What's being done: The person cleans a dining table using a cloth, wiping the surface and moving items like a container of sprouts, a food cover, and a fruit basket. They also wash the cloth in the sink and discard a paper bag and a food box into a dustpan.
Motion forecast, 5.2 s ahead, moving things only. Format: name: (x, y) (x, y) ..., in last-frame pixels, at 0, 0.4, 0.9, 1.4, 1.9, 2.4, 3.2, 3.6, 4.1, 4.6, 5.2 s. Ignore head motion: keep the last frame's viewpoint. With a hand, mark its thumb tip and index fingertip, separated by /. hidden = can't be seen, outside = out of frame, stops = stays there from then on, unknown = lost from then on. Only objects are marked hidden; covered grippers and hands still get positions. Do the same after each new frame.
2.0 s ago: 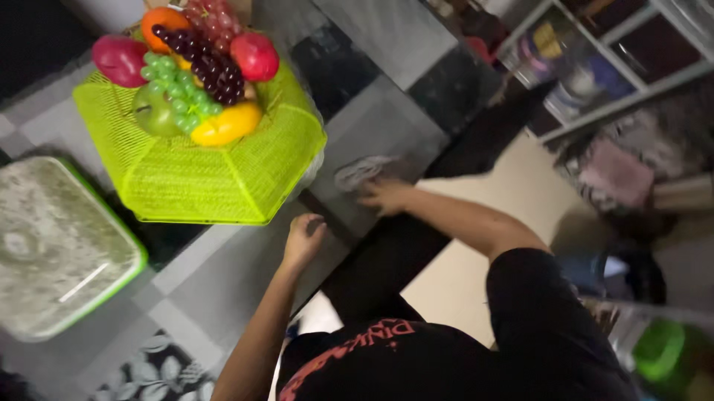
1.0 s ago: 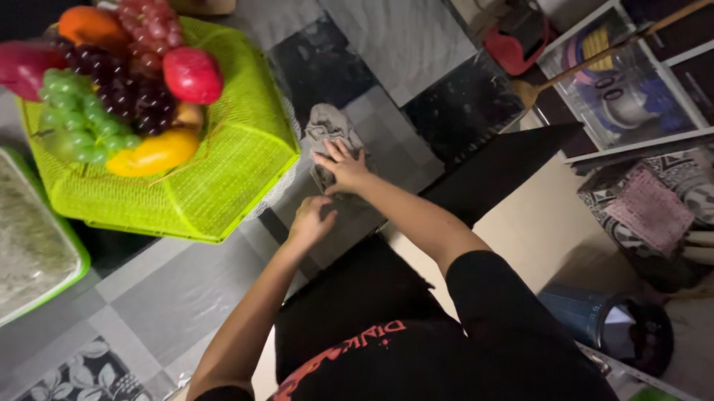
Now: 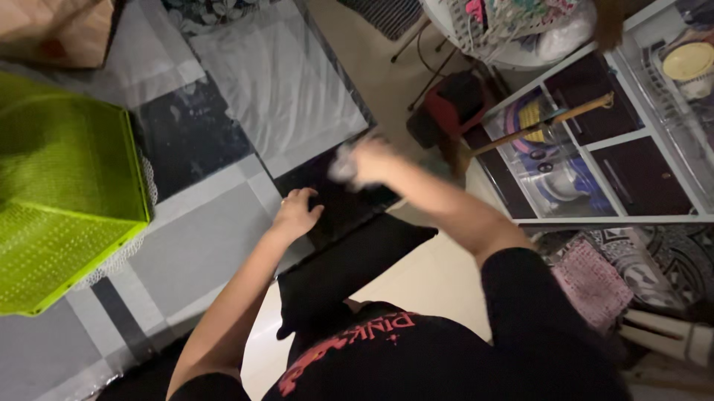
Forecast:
grey cleaning cloth: (350, 164) (345, 154) (360, 97) (340, 150) (301, 162) (288, 3) outside (198, 93) (230, 144) (222, 156) (205, 115)
left hand: (320, 207)/(314, 191) (318, 180)/(306, 166) (351, 162)/(340, 151) (320, 165)/(309, 157) (301, 163)/(275, 153) (317, 131)/(279, 127) (312, 125)/(274, 127) (254, 145)/(239, 151) (254, 171)/(242, 188) (261, 182)/(251, 198) (260, 180)/(251, 197)
right hand: (348, 161)/(348, 142) (331, 182)/(316, 161) (371, 100)/(368, 91) (339, 165)/(323, 155) (302, 206)/(279, 197) (267, 26)/outside (232, 36)/(219, 20) (223, 115)/(196, 112) (261, 160)/(236, 167) (248, 192)/(217, 199) (233, 139)/(209, 136)

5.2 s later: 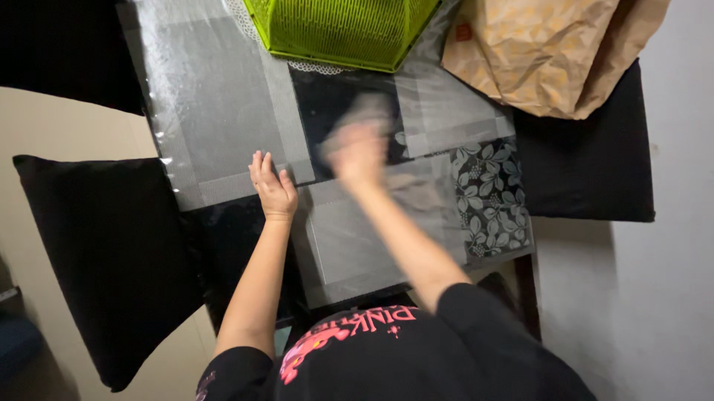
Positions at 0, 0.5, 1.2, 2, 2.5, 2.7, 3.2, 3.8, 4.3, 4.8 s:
grey cleaning cloth: (368, 139) (440, 159) (394, 129) (356, 109) (487, 137) (497, 146) (562, 170) hidden hidden hidden
brown paper bag: (549, 53) (549, 53) (549, 53) (549, 53) (549, 53) (595, 9) (588, 45) (537, 106) (516, 106) (539, 97)
white and red food box: hidden hidden hidden hidden hidden hidden (612, 52) (529, 111) (599, 151) (610, 176)
left hand: (284, 171)/(265, 155) (286, 172)/(268, 155) (276, 185)/(264, 168) (294, 186)/(283, 169) (528, 126)/(512, 96) (585, 82)/(564, 39) (494, 103)/(514, 87) (465, 169)/(478, 133) (470, 186)/(486, 154) (499, 197)/(503, 185)
right hand: (339, 157)/(347, 134) (403, 139)/(430, 123) (364, 105)/(392, 92) (340, 139)/(343, 111) (460, 156)/(473, 129) (465, 164)/(475, 138) (576, 119)/(582, 107) (533, 140)/(541, 119) (652, 203)/(664, 178) (700, 229)/outside

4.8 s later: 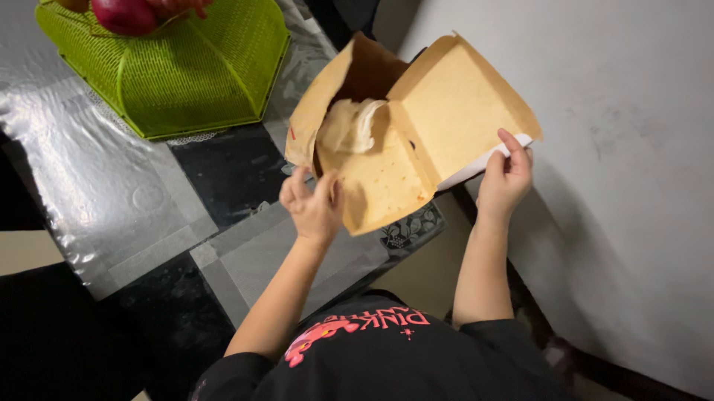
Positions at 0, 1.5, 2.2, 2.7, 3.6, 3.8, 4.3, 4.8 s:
brown paper bag: (335, 100) (344, 115) (339, 140) (331, 148) (327, 157) (325, 158) (329, 168) (340, 171)
white and red food box: (422, 139) (237, 214) (231, 209) stops
left hand: (339, 187)/(333, 175) (220, 227)/(189, 223) (268, 163)/(269, 154) (267, 184)/(268, 169) (274, 184)/(272, 169) (275, 175)/(272, 161) (262, 179)/(257, 164) (274, 179)/(271, 169)
right hand: (499, 154)/(500, 133) (348, 179)/(340, 172) (337, 225)/(327, 222) (302, 158)/(295, 152) (302, 154)/(298, 146) (303, 158)/(298, 150) (306, 174)/(301, 166) (330, 184)/(325, 178)

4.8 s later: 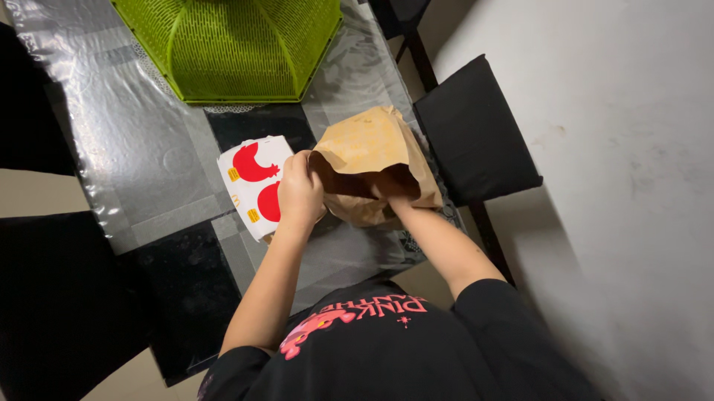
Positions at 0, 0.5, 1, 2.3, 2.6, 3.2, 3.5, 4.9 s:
brown paper bag: (371, 165) (364, 153) (226, 188) (173, 236) (151, 235) (174, 213) (167, 196) (209, 226)
white plastic spoon: hidden hidden hidden (205, 200) (218, 152) (317, 155) (318, 175) (328, 181)
white plastic fork: hidden hidden hidden (202, 192) (217, 152) (313, 152) (328, 168) (342, 185)
left hand: (312, 165)/(310, 154) (279, 147)/(278, 121) (95, 254)/(68, 235) (129, 282)/(105, 260) (141, 280)/(76, 264) (246, 292)/(142, 280) (240, 250)/(148, 258) (194, 243)/(172, 219)
right hand: (359, 176)/(355, 169) (381, 130)/(381, 120) (257, 174)/(248, 161) (233, 214)/(223, 211) (237, 199)/(238, 195) (320, 178)/(327, 175) (316, 196)/(313, 162) (219, 253)/(195, 236)

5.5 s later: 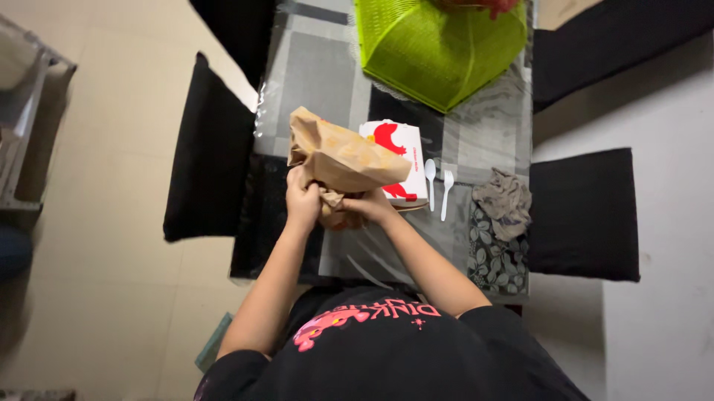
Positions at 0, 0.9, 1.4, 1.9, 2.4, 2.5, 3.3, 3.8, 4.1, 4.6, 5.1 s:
brown paper bag: (344, 165) (311, 247) (273, 275) (277, 290) (293, 278) (296, 275) (302, 263) (294, 290) (290, 305) (283, 331) (283, 331)
white and red food box: (394, 163) (394, 163) (394, 163) (394, 163) (394, 163) (394, 163) (394, 163) (394, 163) (394, 163) (393, 162) (385, 151)
red and black swing bin lid: hidden outside outside outside outside (289, 398) (270, 386) (267, 400) (258, 361) (294, 259) (296, 228)
small black trash bin: hidden outside outside outside (302, 400) (302, 386) (267, 333) (275, 339) stops
left hand: (312, 184)/(308, 165) (281, 302)/(266, 299) (256, 371)/(251, 359) (269, 389)/outside (276, 379)/(277, 381) (276, 366)/(279, 365) (270, 369)/(261, 370) (274, 392)/(260, 397) (287, 361)/(273, 354) (346, 253)/(340, 250) (373, 222)/(357, 209)
right hand: (340, 204)/(343, 175) (332, 271)/(315, 267) (278, 312)/(264, 309) (269, 328)/(262, 322) (282, 314)/(283, 312) (283, 310)/(285, 310) (292, 298)/(288, 284) (288, 326)/(280, 318) (318, 301)/(309, 300) (405, 200)/(415, 181) (411, 190)/(414, 163)

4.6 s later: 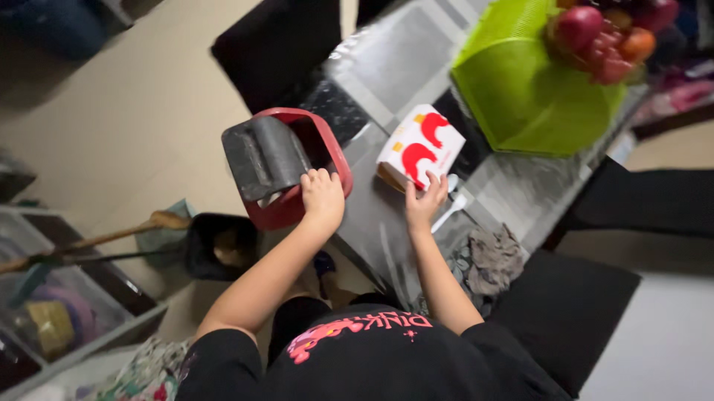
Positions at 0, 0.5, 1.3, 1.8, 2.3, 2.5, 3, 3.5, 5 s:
white and red food box: (422, 149) (422, 138) (193, 213) (207, 258) (214, 255) (214, 255) (214, 255) hidden hidden
red and black swing bin lid: (287, 167) (307, 140) (303, 144) (303, 144) (303, 144) (304, 140) (284, 149) (204, 246) (214, 241)
left hand: (332, 186)/(329, 182) (372, 172)/(367, 151) (148, 283)/(157, 269) (164, 292)/(154, 292) (241, 221)/(230, 216) (275, 183)/(261, 175) (250, 194)/(244, 192) (203, 300)/(212, 285) (230, 258)/(225, 264)
right hand: (410, 181)/(430, 171) (420, 182)/(438, 161) (245, 237)/(227, 212) (220, 248)/(220, 220) (273, 215)/(265, 206) (342, 161)/(350, 146) (336, 172)/(341, 156) (248, 227)/(241, 212) (245, 251)/(241, 230)

